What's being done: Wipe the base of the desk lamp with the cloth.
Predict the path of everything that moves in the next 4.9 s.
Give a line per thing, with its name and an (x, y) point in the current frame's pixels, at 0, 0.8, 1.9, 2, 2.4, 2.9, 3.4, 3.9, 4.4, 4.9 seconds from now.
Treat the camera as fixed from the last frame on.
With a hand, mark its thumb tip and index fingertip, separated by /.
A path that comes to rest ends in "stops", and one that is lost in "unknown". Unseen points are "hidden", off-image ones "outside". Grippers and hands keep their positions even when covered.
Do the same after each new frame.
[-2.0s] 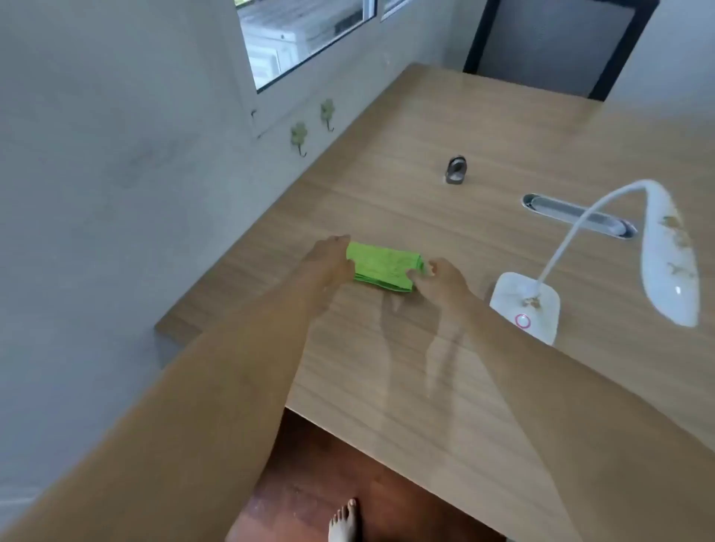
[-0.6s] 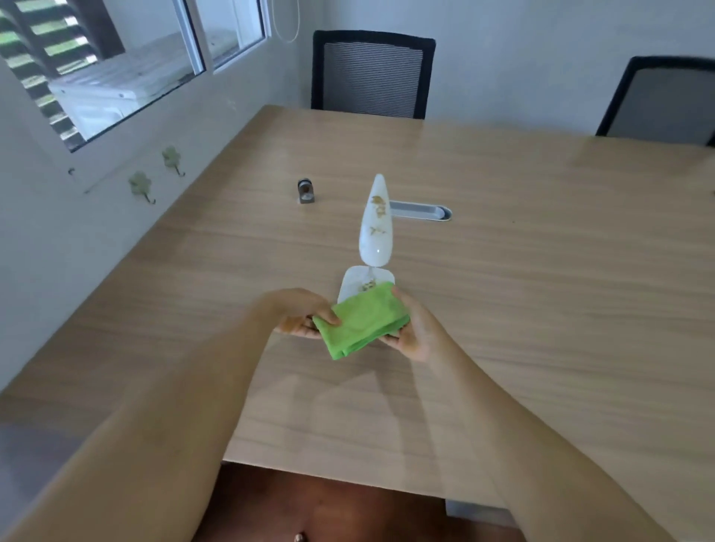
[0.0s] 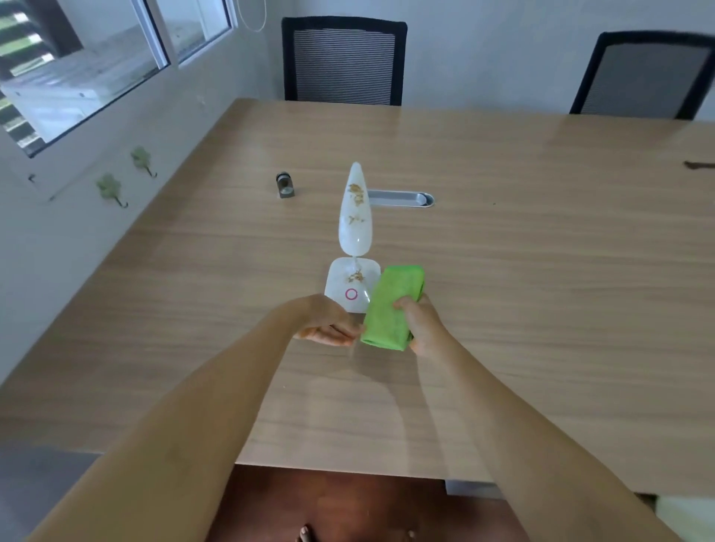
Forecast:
green cloth: (392, 306) (362, 283) (364, 287) (362, 301) (375, 282) (346, 280) (348, 324) (358, 324) (357, 310) (331, 311)
left hand: (363, 332)/(360, 330) (330, 300)/(332, 268) (329, 301)/(332, 269) (330, 302)/(332, 269) (329, 302)/(331, 270) (328, 303)/(330, 272) (328, 302)/(331, 269) (330, 301)/(332, 268) (316, 304)/(322, 290) (303, 300)/(311, 289)
right hand: (395, 305)/(391, 290) (386, 298)/(365, 278) (388, 299)/(366, 277) (390, 314)/(364, 295) (402, 295)/(377, 274) (370, 286)/(351, 266) (378, 333)/(352, 325) (390, 340)/(360, 324) (367, 298)/(364, 303) (334, 310)/(334, 295)

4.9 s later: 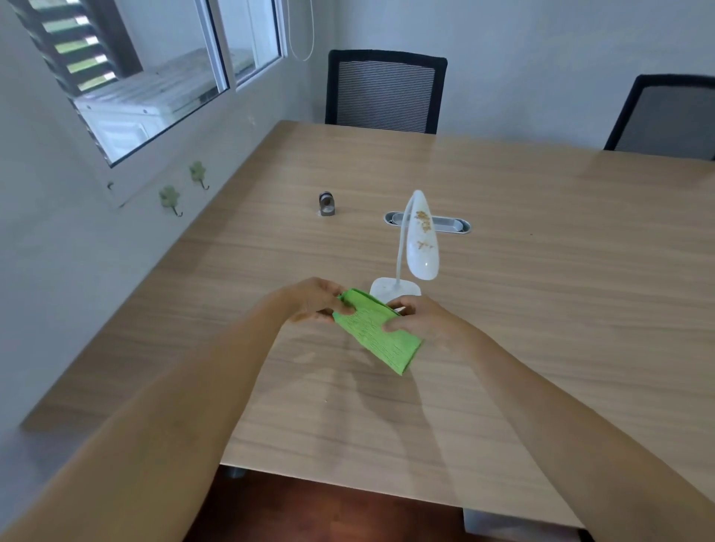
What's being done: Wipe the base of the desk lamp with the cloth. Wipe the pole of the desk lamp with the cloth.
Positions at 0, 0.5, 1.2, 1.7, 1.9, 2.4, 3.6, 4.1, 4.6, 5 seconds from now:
green cloth: (377, 329) (356, 323) (381, 280) (364, 273) (374, 288) (343, 228) (418, 230) (414, 251) (414, 182) (389, 257)
left hand: (350, 316)/(358, 306) (353, 316)/(352, 312) (365, 299)/(378, 283) (343, 291)/(349, 268) (354, 305)/(368, 285) (324, 236)/(337, 230) (359, 224)/(395, 216) (356, 253)/(387, 246) (354, 191)/(385, 176) (327, 253)/(358, 250)
right hand: (381, 328)/(379, 314) (382, 315)/(381, 299) (413, 336)/(400, 311) (415, 331)/(399, 312) (416, 332)/(399, 312) (428, 236)/(421, 223) (441, 218)/(412, 196) (448, 210)/(412, 190) (453, 215)/(412, 205) (454, 213)/(412, 193)

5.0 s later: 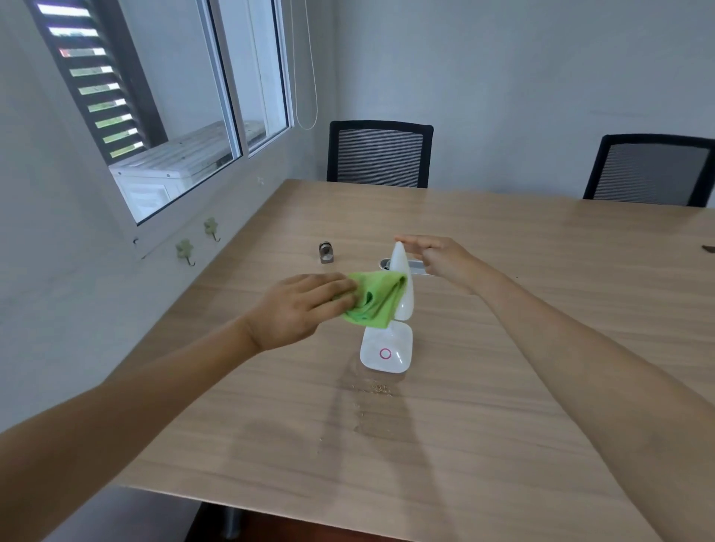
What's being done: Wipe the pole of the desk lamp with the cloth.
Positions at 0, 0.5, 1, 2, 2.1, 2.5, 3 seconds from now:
green cloth: (374, 298) (410, 258) (364, 260) (391, 276) (380, 289) (306, 310) (293, 351)
left hand: (319, 295)/(347, 292) (358, 263)/(386, 247) (327, 270)/(341, 255) (348, 288)/(370, 272) (338, 302)/(358, 288) (269, 333)/(286, 316) (278, 363)/(292, 342)
right hand: (433, 259)/(396, 243) (418, 256)/(398, 248) (434, 257)/(399, 242) (393, 240)/(391, 245) stops

